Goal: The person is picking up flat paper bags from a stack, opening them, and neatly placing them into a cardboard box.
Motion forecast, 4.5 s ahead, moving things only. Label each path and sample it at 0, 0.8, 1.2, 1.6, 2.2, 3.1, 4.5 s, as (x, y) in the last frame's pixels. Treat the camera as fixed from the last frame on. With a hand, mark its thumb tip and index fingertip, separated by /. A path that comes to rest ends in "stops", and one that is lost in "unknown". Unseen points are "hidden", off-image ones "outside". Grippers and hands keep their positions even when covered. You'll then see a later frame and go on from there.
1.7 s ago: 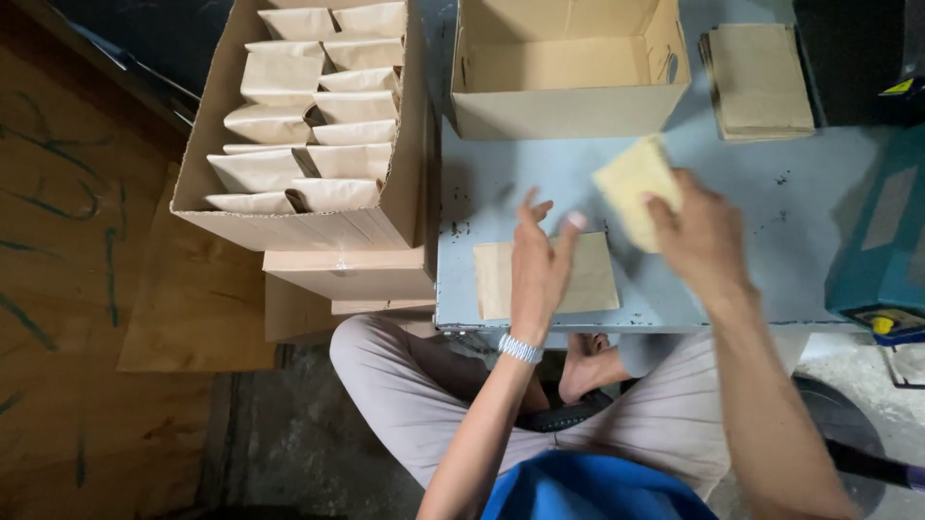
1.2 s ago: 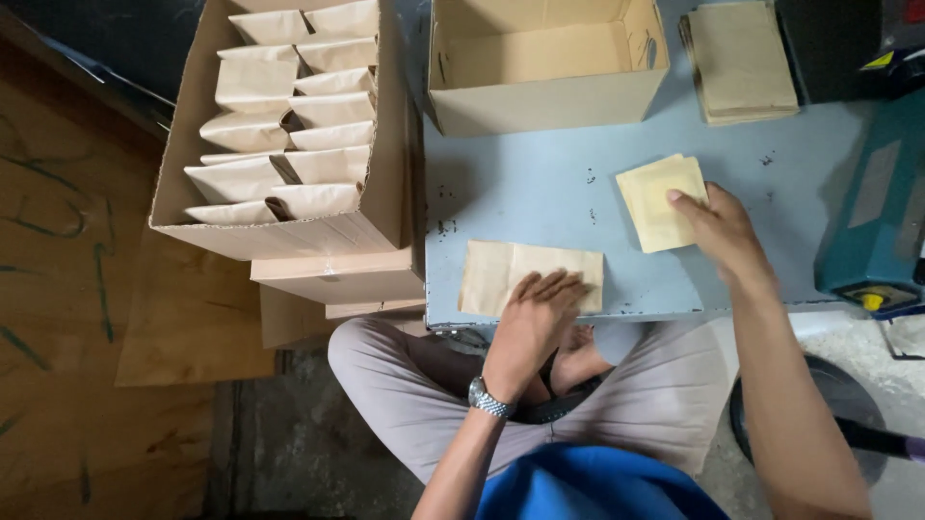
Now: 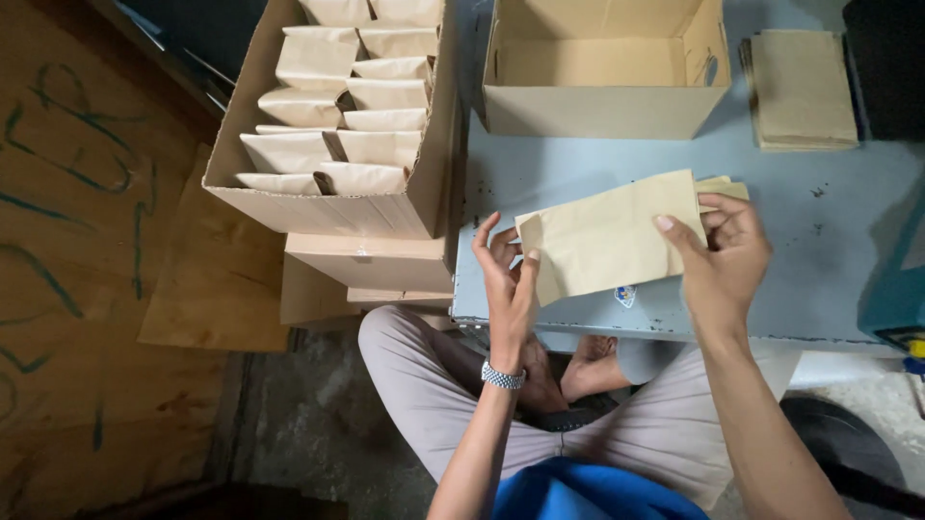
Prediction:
brown paper bag: (610, 235) (610, 248) (640, 204) (564, 229) (588, 237) (625, 271) (537, 216)
stack of pale yellow packets: (721, 192) (721, 192) (721, 192) (721, 192) (721, 192) (721, 192) (701, 222)
left hand: (532, 253)/(492, 214) (536, 240)/(533, 230) (518, 223)/(500, 207) (535, 231)/(552, 227) (602, 249)/(555, 234) (527, 231)/(527, 205) (494, 193)/(516, 185)
right hand: (656, 220)/(693, 200) (675, 262)/(661, 253) (662, 259)/(643, 271) (623, 327)/(581, 290) (604, 285)/(582, 273) (603, 279)/(590, 268) (680, 232)/(735, 220)

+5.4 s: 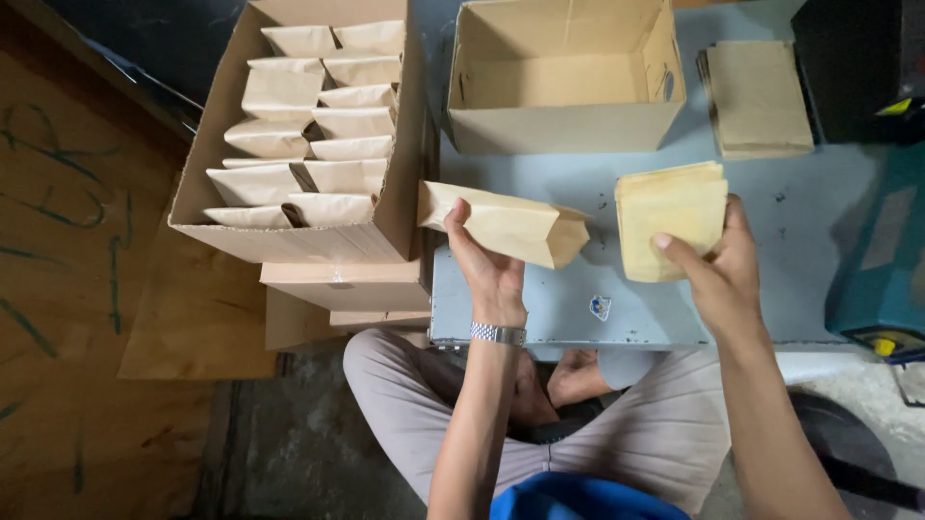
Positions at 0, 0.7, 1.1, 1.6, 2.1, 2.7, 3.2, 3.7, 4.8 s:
brown paper bag: (503, 224) (545, 229) (555, 241) (572, 240) (535, 204) (540, 190) (523, 172) (529, 189) (530, 224)
stack of pale yellow packets: (671, 221) (632, 273) hidden hidden hidden hidden hidden hidden hidden
left hand: (457, 195)/(471, 201) (498, 200)/(502, 203) (501, 207)/(539, 207) (517, 227)/(564, 221) (523, 240)/(525, 239) (505, 217)/(499, 211) (500, 195)/(482, 187) (504, 198)/(487, 188) (490, 207)/(500, 208)
right hand: (660, 237)/(692, 204) (586, 274)/(618, 255) (584, 304)/(607, 306) (592, 306)/(568, 282) (536, 158)/(532, 162) (585, 198)/(592, 181) (556, 214)/(568, 176) (556, 194)/(564, 177) (567, 188)/(557, 191)

